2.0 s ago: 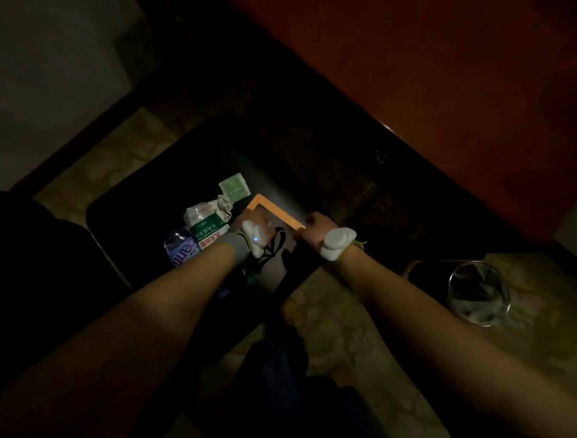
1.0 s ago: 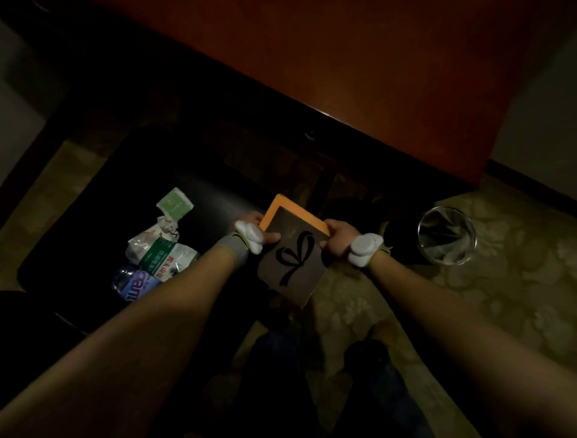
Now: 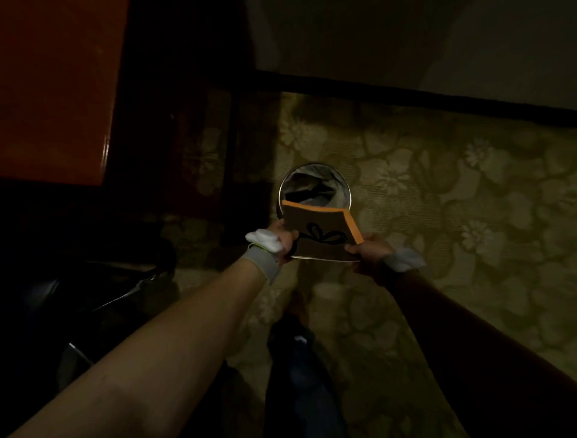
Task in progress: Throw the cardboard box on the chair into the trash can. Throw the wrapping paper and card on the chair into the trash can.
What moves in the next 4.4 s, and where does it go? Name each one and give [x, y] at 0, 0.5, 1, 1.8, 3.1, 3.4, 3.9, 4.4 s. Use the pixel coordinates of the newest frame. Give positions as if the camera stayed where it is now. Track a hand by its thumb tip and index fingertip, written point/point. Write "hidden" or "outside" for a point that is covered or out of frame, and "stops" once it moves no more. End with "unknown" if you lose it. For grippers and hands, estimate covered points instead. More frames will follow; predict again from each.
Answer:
brown and orange cardboard box: [320, 233] [317, 218] [304, 213] stops
small green card packet: outside outside outside outside outside outside [69, 257] [301, 233]
crumpled white paper: outside outside outside outside outside outside [16, 258] [226, 221]
white printed wrapper: outside outside outside outside hidden hidden [16, 306] [220, 262]
left hand: [295, 233]/[296, 225] [302, 220]/[307, 223] [276, 224]/[285, 229] outside outside outside [22, 269]/[18, 257] [237, 228]/[226, 231]
right hand: [348, 249]/[351, 246] [345, 218]/[348, 219] [323, 226]/[322, 224] outside outside outside [72, 266]/[79, 262] [307, 234]/[310, 233]

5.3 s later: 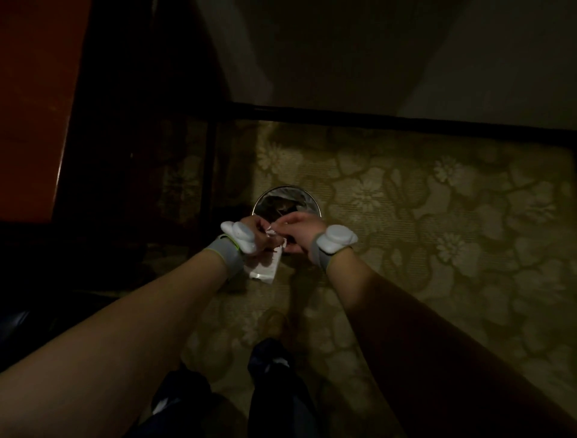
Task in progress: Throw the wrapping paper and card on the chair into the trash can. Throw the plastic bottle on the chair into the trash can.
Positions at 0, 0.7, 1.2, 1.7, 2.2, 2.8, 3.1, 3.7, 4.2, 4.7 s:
crumpled white paper: [272, 234] [292, 220] hidden hidden hidden hidden hidden hidden hidden hidden
white printed wrapper: [265, 264] [267, 247] [274, 241] [295, 233] hidden hidden hidden hidden hidden hidden
green-label plastic bottle: outside outside outside outside outside outside outside outside outside [95, 311]
left hand: [283, 238]/[274, 239] [254, 226]/[257, 220] [257, 232]/[261, 222] [256, 226]/[258, 224] [191, 257]/[200, 258] outside outside outside outside outside
right hand: [270, 226]/[275, 225] [298, 211]/[304, 214] [275, 238]/[278, 232] [303, 229]/[304, 229] [231, 258]/[238, 262] outside outside outside outside outside/[29, 322]

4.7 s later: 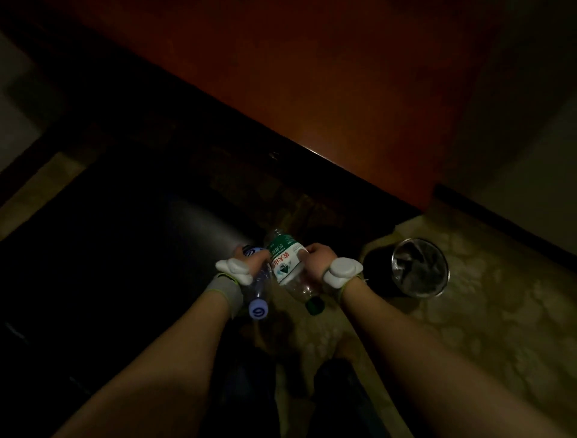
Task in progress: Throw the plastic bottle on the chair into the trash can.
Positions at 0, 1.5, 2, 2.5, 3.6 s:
green-label plastic bottle: [290, 266] [404, 270] stops
blue-label plastic bottle: [257, 279] [459, 282] [495, 279] [486, 283] [499, 302]
left hand: [270, 256]/[257, 261] [467, 265]/[438, 258] unknown
right hand: [300, 250]/[301, 255] [472, 274]/[462, 277] [485, 265]/[466, 270] [471, 276]/[461, 283] [391, 283]/[382, 285]

